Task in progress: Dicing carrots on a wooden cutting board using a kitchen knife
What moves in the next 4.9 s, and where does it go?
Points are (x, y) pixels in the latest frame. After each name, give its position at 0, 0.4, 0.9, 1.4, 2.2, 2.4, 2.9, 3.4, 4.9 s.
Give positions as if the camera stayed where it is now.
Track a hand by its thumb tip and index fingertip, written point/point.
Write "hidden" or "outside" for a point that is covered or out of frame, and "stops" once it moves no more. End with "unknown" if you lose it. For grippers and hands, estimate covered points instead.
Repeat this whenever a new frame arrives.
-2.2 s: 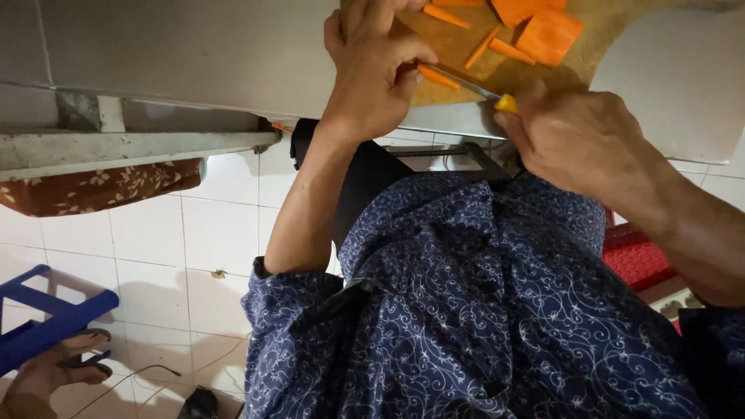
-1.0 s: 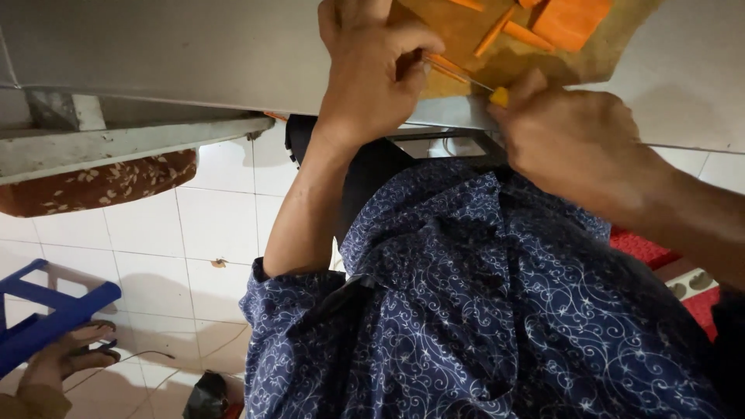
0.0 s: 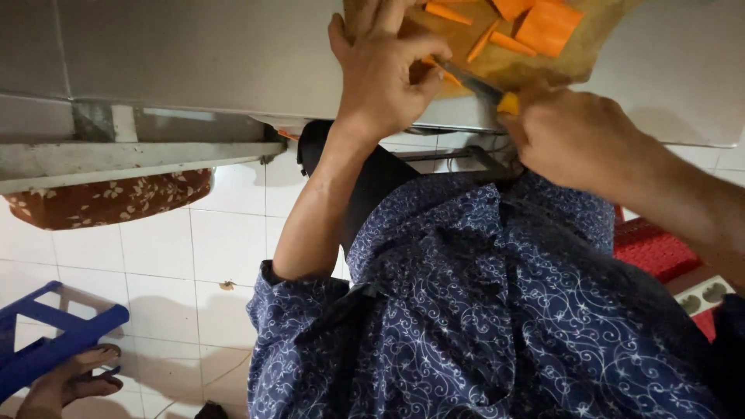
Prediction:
yellow-handled kitchen knife: (495, 97) (529, 118) (559, 90) (552, 82) (525, 89) (522, 90) (526, 80) (513, 63) (495, 98)
bunch of thin carrot sticks: (443, 73) (441, 62) (463, 28) (466, 47) (463, 49) (462, 50) (462, 54) (459, 57) (450, 63)
bunch of tapered carrot sticks: (449, 9) (449, 9) (449, 9) (449, 9) (449, 9) (449, 9) (449, 9) outside outside
left hand: (436, 71)/(447, 64) (431, 70)/(432, 65) (480, 40)/(454, 31) (462, 73)/(446, 51) (454, 68)/(452, 65) (454, 69)/(454, 66) (451, 71)/(455, 69) (451, 72)/(456, 70) (448, 78)/(442, 77)
right hand: (514, 132)/(515, 122) (535, 144)/(558, 145) (562, 114)/(582, 128) (553, 105)/(577, 107) (531, 112)/(554, 115) (525, 111)/(551, 120) (526, 102)/(545, 95) (521, 97)/(525, 99) (497, 121)/(525, 126)

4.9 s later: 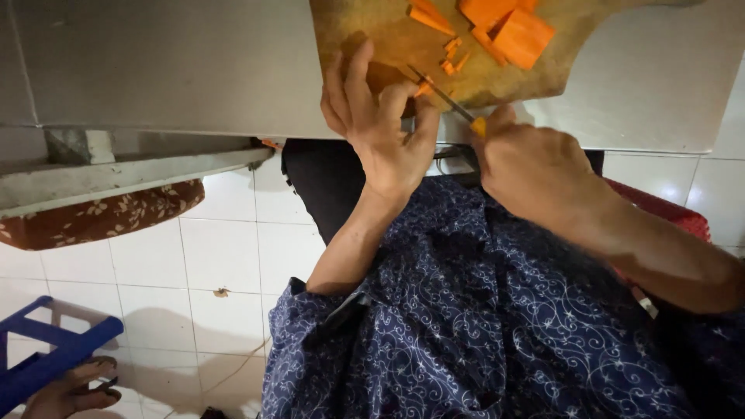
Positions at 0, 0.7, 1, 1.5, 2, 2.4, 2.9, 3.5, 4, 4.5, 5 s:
yellow-handled kitchen knife: (470, 119) (467, 130) (450, 110) (534, 53) (555, 66) (470, 129) (498, 97) (502, 98) (490, 98) (473, 106) (493, 95)
bunch of tapered carrot sticks: (431, 16) (431, 16) (431, 16) (431, 16) (424, 13) (418, 10) (423, 23) (412, 65) (417, 67) (424, 88) (424, 71)
pile of diced carrot: (453, 57) (453, 57) (453, 57) (453, 57) (453, 57) (453, 57) (473, 43) (477, 45) (470, 47) stops
left hand: (422, 102)/(416, 101) (420, 102)/(413, 110) (418, 95)/(412, 103) (459, 61)/(475, 40) (460, 64)/(459, 42) (389, 16)/(389, 9) (427, 26)/(419, 18) (389, 80)/(388, 60) (416, 91)/(415, 67) (420, 100)/(417, 80) (426, 89)/(402, 76)
right hand: (472, 142)/(500, 145) (465, 151)/(498, 155) (454, 133)/(461, 118) (525, 81)/(545, 90) (546, 91)/(574, 104) (482, 149)/(483, 161) (504, 115)/(518, 109) (506, 117)/(527, 114) (490, 118)/(515, 123) (475, 121)/(499, 120) (493, 114)/(524, 103)

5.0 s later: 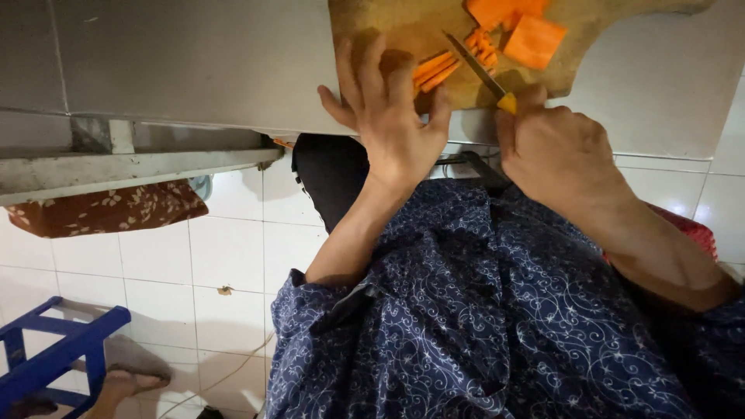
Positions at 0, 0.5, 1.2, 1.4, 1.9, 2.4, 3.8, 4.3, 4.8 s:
yellow-handled kitchen knife: (501, 95) (494, 106) (484, 89) (484, 104) (478, 91) (475, 118) (454, 102) (535, 70) (538, 96)
bunch of tapered carrot sticks: (434, 71) (434, 72) (436, 72) (437, 71) (434, 75) (433, 75) (422, 80) hidden hidden
pile of diced carrot: (482, 48) (482, 48) (482, 48) (482, 48) (482, 48) (482, 48) (482, 48) (484, 47) (459, 61)
left hand: (436, 88)/(413, 74) (431, 88)/(424, 74) (432, 92)/(429, 93) (433, 91)/(426, 95) (431, 91)/(427, 92) (434, 90)/(427, 93) (425, 82)/(417, 83) (482, 67)/(489, 27) outside
right hand: (500, 114)/(530, 104) (494, 128)/(521, 114) (489, 120)/(504, 127) (481, 126)/(506, 122) (487, 124)/(502, 122) (472, 136)/(498, 145) (456, 129)/(472, 129) (532, 96)/(549, 105) (538, 121)/(562, 128)

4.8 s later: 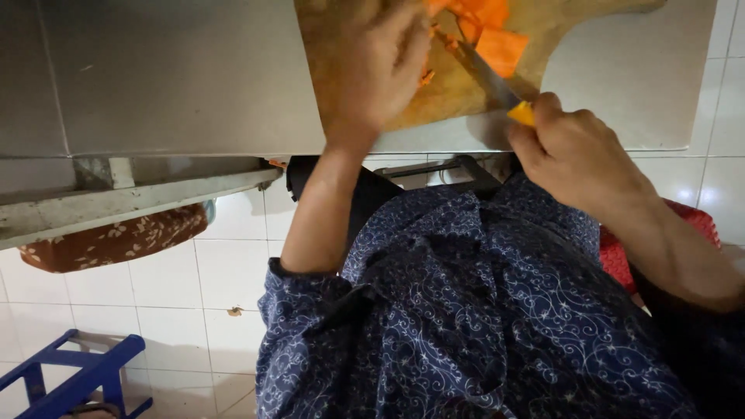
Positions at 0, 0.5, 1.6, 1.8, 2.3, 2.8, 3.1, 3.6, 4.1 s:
yellow-handled kitchen knife: (513, 105) (538, 99) (523, 127) (516, 153) (497, 155) (427, 141) (427, 223) (393, 163) (388, 101)
wooden cutting board: (442, 52) (472, 61) (478, 78) stops
pile of diced carrot: (428, 74) (428, 74) (448, 111) (440, 116) (436, 115) (438, 185) (430, 185) (419, 184) (433, 187)
left hand: (419, 18)/(423, 21) outside (457, 185)/(475, 204) (434, 171)/(482, 173) (439, 165)/(482, 171) (437, 160)/(472, 164) (436, 164)/(461, 161) (425, 165)/(458, 155) (431, 169)/(451, 171)
right hand: (515, 129)/(540, 133) (543, 121)/(562, 111) (537, 147)/(557, 117) (529, 171)/(554, 162) (516, 146)/(517, 140) (470, 128)/(422, 95) (451, 214)/(424, 178) (433, 158)/(395, 115) (378, 117)/(423, 84)

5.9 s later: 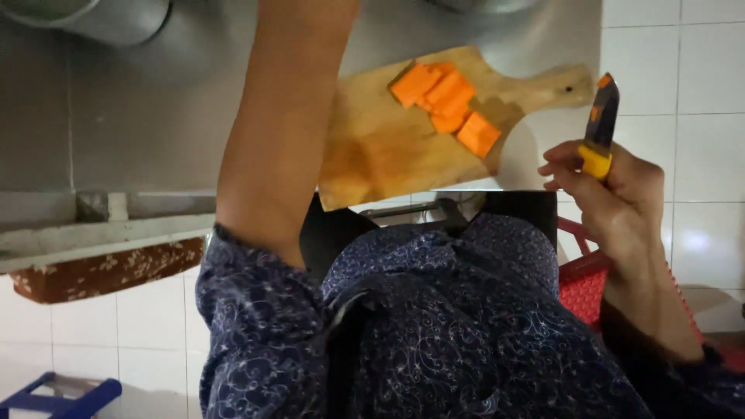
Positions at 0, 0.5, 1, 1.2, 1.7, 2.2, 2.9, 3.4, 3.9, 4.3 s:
yellow-handled kitchen knife: (597, 147) (572, 152) (514, 154) (505, 160) (456, 180) (602, 76) (431, 187) (533, 137) (603, 117) (594, 119)
square carrot slab: (412, 84) (412, 84) (412, 84) (420, 103) (378, 150) (374, 153) (380, 167) (388, 166) stops
right hand: (557, 169)/(550, 155) (558, 182)/(558, 169) (509, 181)/(509, 180) (497, 185)/(501, 185) (464, 204)/(467, 214) (635, 188)/(598, 85) (437, 212)/(446, 192) (522, 158)/(535, 167) (587, 134)/(572, 146) (578, 139)/(566, 146)

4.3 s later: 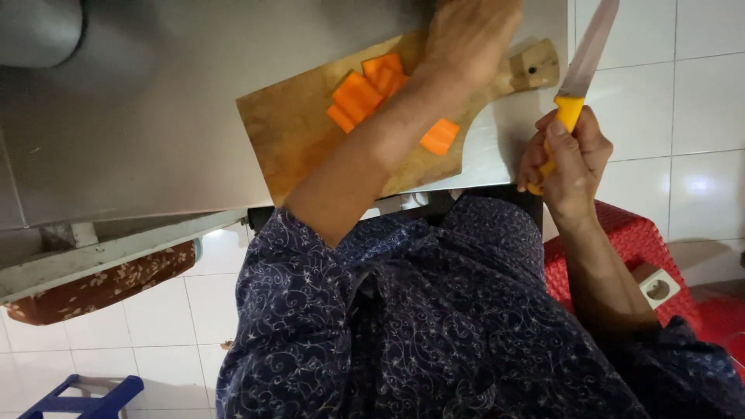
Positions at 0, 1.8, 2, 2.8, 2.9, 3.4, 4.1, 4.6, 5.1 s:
yellow-handled kitchen knife: (570, 99) (544, 115) (436, 182) (400, 189) stops
right hand: (554, 123)/(542, 131) (534, 140)/(528, 136) (448, 205)/(455, 191) (406, 214)/(423, 211) (406, 215)/(424, 212) (406, 214)/(425, 210) (397, 206)/(419, 203) (396, 207)/(409, 185) (397, 205)/(423, 205)

